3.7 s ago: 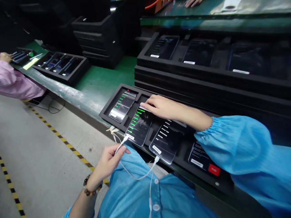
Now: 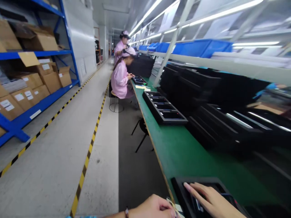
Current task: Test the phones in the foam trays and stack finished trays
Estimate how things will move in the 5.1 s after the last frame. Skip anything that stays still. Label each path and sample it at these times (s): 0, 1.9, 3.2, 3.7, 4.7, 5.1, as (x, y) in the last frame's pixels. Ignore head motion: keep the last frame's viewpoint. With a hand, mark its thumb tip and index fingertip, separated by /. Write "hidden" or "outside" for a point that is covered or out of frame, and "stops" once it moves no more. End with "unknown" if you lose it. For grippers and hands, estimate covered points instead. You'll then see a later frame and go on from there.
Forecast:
white multi-head charging cable: (173, 209) outside outside outside outside outside
smartphone with white label: (205, 203) (214, 217) (197, 201) (199, 199) outside outside
left hand: (181, 217)/outside outside outside/(190, 216) outside/(190, 209) (208, 188)/(194, 173) outside/(233, 217)
right hand: (186, 185)/(188, 195) (220, 207)/(214, 196) (233, 192)/(222, 199) (232, 196)/(228, 200) unknown

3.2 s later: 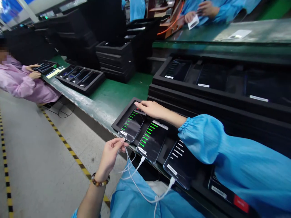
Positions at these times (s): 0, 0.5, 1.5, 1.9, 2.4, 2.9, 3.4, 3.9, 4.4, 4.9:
white multi-head charging cable: (140, 191) (141, 192) (148, 193) stops
smartphone with white label: (131, 125) (130, 124) (139, 125) stops
left hand: (127, 140)/(126, 141) (128, 137)/(123, 139) (123, 116)/(119, 113) (136, 127)/(136, 119) (152, 132)/(156, 124) (152, 143)/(160, 130) (138, 131)/(141, 121) (130, 127)/(132, 120) (122, 128)/(126, 123) (129, 130)/(132, 118)
right hand: (134, 104)/(137, 111) (133, 108)/(137, 109) (210, 174)/(205, 159) (221, 180)/(216, 165) (221, 177)/(214, 160) (215, 179)/(210, 161) (219, 179)/(217, 160) (216, 186)/(206, 169) (186, 168)/(174, 155) (227, 186)/(216, 168)

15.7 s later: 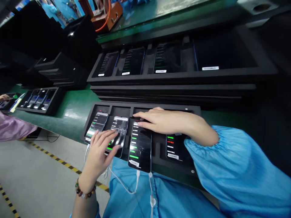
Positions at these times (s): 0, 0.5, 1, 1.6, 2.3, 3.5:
white multi-head charging cable: (124, 185) (122, 183) (121, 182) (123, 181) (124, 187) (146, 175)
smartphone with white label: (140, 145) (140, 146) (140, 146) (140, 146) (140, 146) (142, 138)
left hand: (116, 144)/(118, 135) (89, 144)/(90, 150) (93, 143)/(91, 150) (95, 144)/(93, 153) (113, 152)/(111, 164) (136, 160)/(136, 172)
right hand: (138, 123)/(134, 119) (150, 113)/(147, 108) (150, 113)/(149, 108) (151, 113)/(149, 108) (148, 115)/(147, 112) (145, 118)/(145, 115)

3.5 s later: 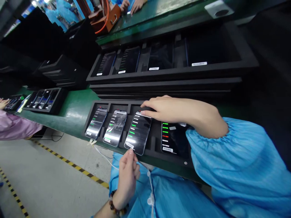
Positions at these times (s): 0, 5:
white multi-head charging cable: (141, 167) (83, 159)
smartphone with white label: (138, 133) (168, 47)
left hand: (132, 152)/(132, 165) (100, 151)/(108, 148)

